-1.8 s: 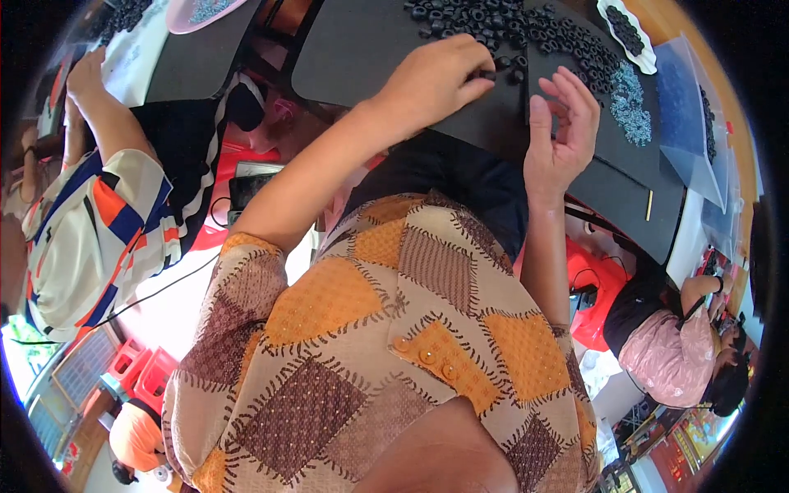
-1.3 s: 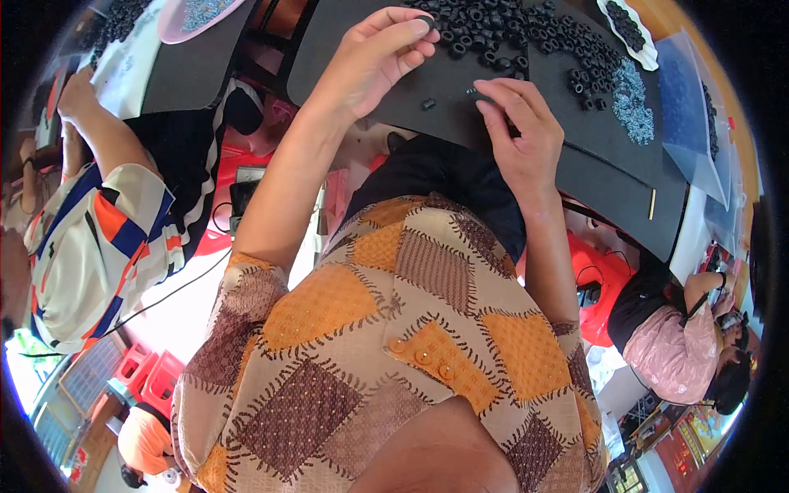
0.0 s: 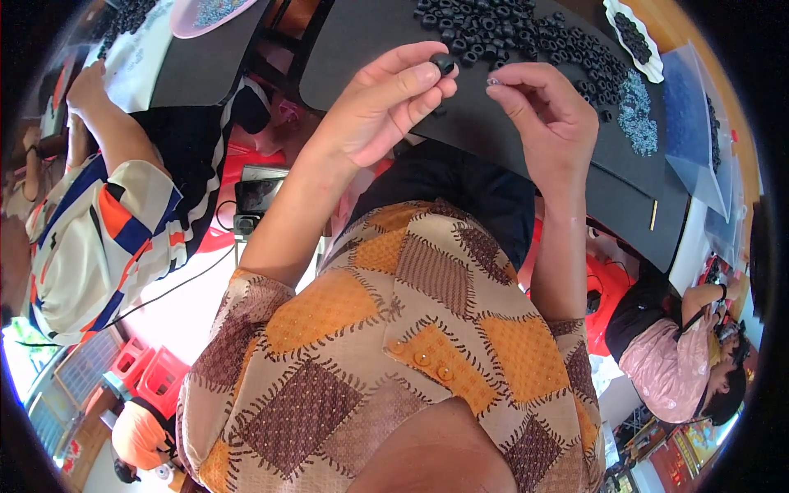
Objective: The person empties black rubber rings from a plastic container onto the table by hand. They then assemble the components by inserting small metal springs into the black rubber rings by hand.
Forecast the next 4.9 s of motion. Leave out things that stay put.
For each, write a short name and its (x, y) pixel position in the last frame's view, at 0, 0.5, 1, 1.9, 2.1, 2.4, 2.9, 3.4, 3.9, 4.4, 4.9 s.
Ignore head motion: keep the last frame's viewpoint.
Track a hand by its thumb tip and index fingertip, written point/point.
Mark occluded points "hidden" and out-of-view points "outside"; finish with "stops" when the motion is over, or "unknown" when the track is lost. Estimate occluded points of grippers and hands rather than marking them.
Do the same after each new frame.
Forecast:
black rubber ring: (441, 63) (448, 75) (425, 66) (468, 75) (486, 82) (505, 89) (513, 96) (490, 96) (461, 96) (469, 105) (472, 102)
small metal spring: (492, 81) (460, 80) (430, 67) (472, 75) (491, 82) (512, 89) hidden hidden hidden hidden hidden
small black cylindrical insert: (440, 112) (440, 112) (440, 112) (512, 86) (517, 93) (524, 96) (530, 98) (502, 102) (470, 99) hidden hidden
left hand: (417, 70)/(440, 48) (423, 81)/(437, 59) (396, 71)/(420, 55) (442, 76)/(464, 61) (464, 82)/(483, 66) (490, 89)/(501, 75) (503, 100)/(511, 84) (488, 105)/(492, 89) (461, 101)/(462, 88) (463, 110)/(466, 98) (475, 109)/(475, 93)
right hand: (492, 88)/(495, 77) (460, 91)/(467, 73) (450, 81)/(455, 52) (514, 97)/(519, 85) (517, 104)/(524, 87) (524, 106)/(533, 88) (532, 110)/(542, 95) (502, 110)/(511, 101) (466, 106)/(477, 93) (475, 112)/(479, 99) (479, 107)/(481, 101)

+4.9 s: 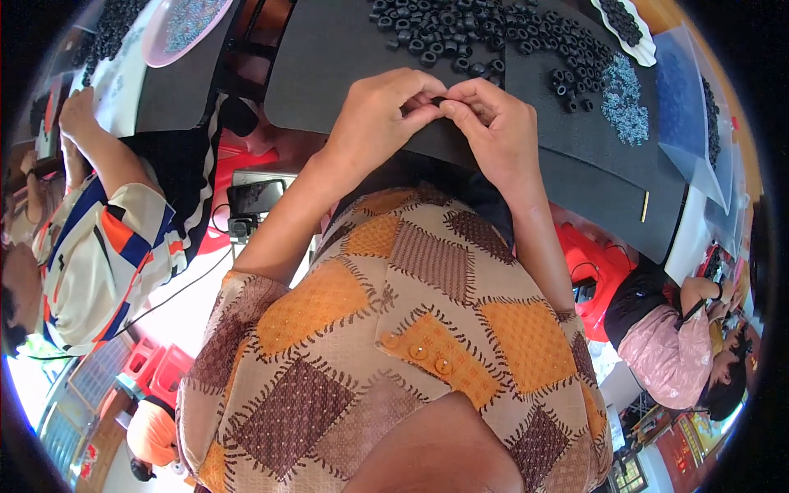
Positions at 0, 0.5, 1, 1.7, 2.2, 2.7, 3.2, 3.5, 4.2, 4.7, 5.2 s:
black rubber ring: (438, 101) (433, 105) (448, 101) (452, 96) (440, 95) (447, 87) (447, 86) (444, 85) (423, 98) stops
left hand: (441, 109)/(440, 92) (436, 112)/(431, 100) (439, 107)/(440, 92) (445, 104)/(442, 88) (436, 104)/(434, 88) (442, 97)/(444, 86) (436, 95)/(440, 85) (435, 92)/(438, 84) (416, 107)/(416, 94) (419, 107)/(418, 94) (428, 108)/(426, 94)
right hand: (445, 105)/(448, 98) (443, 106)/(447, 99) (464, 103)/(455, 92) (462, 101)/(459, 87) (446, 102)/(444, 82) (452, 100)/(458, 86) (455, 98)/(461, 87) (456, 100)/(460, 89) (431, 109)/(438, 94) (431, 106)/(439, 96) (437, 101)/(441, 95)

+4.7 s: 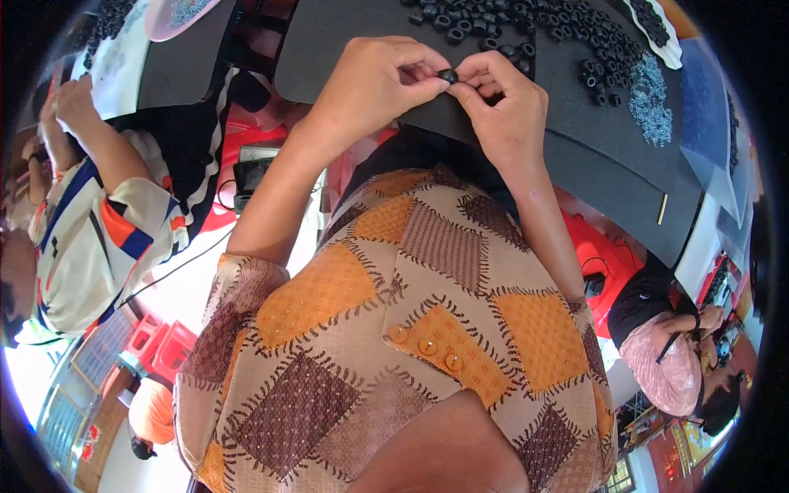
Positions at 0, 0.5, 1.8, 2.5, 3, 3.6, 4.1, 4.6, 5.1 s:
black rubber ring: (448, 76) (451, 75) hidden (469, 68) (480, 80) hidden hidden hidden hidden
black rubber ring: (615, 100) (615, 100) (615, 100) (615, 100) (615, 100) (615, 100) (617, 103) (567, 98) (497, 99)
left hand: (441, 83)/(440, 70) (451, 85)/(449, 70) (445, 87)/(442, 69) (450, 65)/(465, 59) (458, 79)/(471, 79) (463, 84)/(472, 99) (481, 114)/(466, 126) (481, 109)/(490, 84) (481, 106)/(490, 90)
right hand: (454, 84)/(463, 73) (461, 78)/(466, 72) (372, 48)/outside (454, 78)/(451, 38) (463, 95)/(468, 62) unknown

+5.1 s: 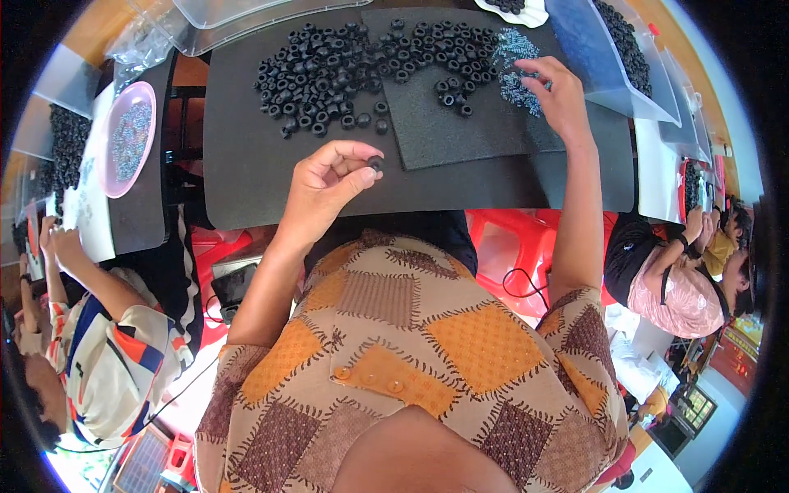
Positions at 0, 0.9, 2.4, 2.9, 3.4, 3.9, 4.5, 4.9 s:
black rubber ring: (376, 163) (356, 157) (340, 166) (285, 146) (278, 145) (283, 144) (324, 147) (332, 154)
small metal spring: hidden (491, 86) (350, 166) (295, 139) (290, 139) (296, 137) (340, 140) hidden
small black cylindrical insert: hidden hidden hidden hidden hidden hidden (368, 130) (356, 147)
left hand: (371, 172)/(374, 155) (350, 167)/(354, 146) (344, 173)/(347, 148) (281, 157)/(284, 132) (277, 156)/(277, 130) (280, 155)/(283, 128) (321, 157)/(326, 130) (332, 162)/(336, 134)
right hand: (526, 79)/(521, 67) (490, 95)/(480, 67) (368, 171)/(359, 159) (368, 103)/(361, 94) (351, 94)/(346, 90) (342, 100)/(336, 92) (369, 142)/(363, 122) (365, 155)/(358, 141)

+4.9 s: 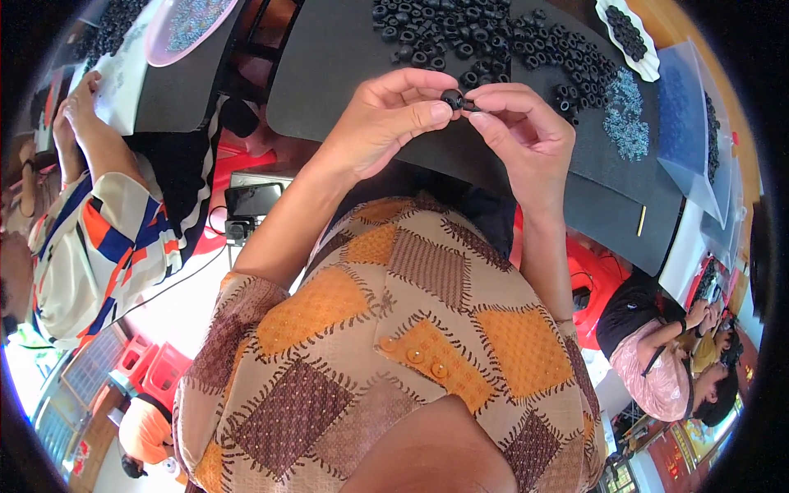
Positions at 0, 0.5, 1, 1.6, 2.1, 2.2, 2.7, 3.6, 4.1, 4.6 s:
black rubber ring: (452, 100) (449, 100) (423, 106) (428, 114) (439, 117) (443, 119) (446, 119) (454, 125) stops
small black cylindrical insert: (470, 105) (463, 107) (431, 110) hidden hidden hidden hidden hidden hidden hidden
left hand: (437, 108)/(449, 83) (441, 111)/(449, 84) (420, 113)/(421, 84) (426, 123)/(437, 80) (432, 120)/(438, 108) (437, 122)/(443, 108) (440, 130)/(438, 111) (446, 133)/(447, 117) stops
right hand: (474, 117)/(476, 100) (464, 119)/(468, 103) (433, 119)/(437, 99) (436, 119)/(439, 109) (449, 118)/(451, 114) (453, 120)/(455, 115) (460, 121)/(463, 111) (500, 36)/(470, 3) (459, 65)/(467, 99) (499, 65)/(498, 109)

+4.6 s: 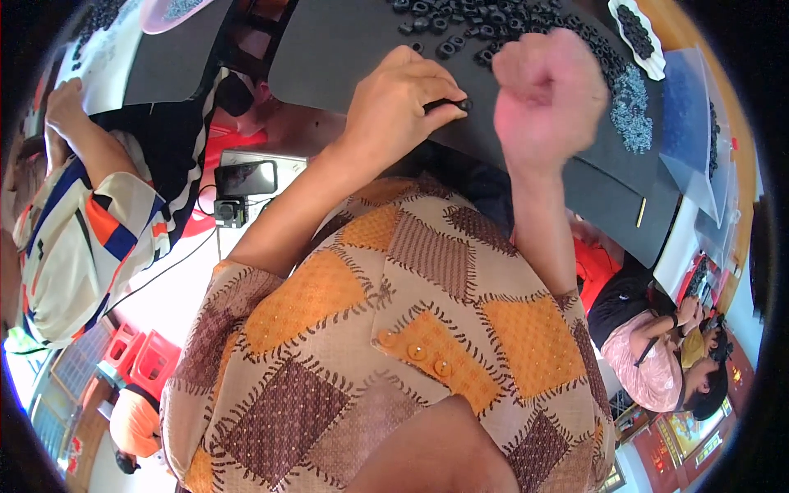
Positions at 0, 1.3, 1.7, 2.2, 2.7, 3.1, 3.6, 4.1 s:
black rubber ring: (464, 105) (484, 93) (489, 92) (485, 98) (486, 113) (494, 120) (502, 134) (507, 127)
left hand: (454, 114)/(457, 99) (467, 89)/(481, 94) (465, 85)/(481, 100) (469, 105)/(482, 81) (475, 123)/(485, 98) (483, 134)/(491, 108) (489, 141)/(501, 126) (496, 136)/(503, 114)
right hand: (532, 45)/(525, 89) (480, 107)/(494, 82) (486, 108)/(501, 91) (484, 115)/(499, 104) (493, 116)/(494, 127) (513, 121)/(499, 130) (528, 124)/(501, 141) (521, 125)/(508, 135)

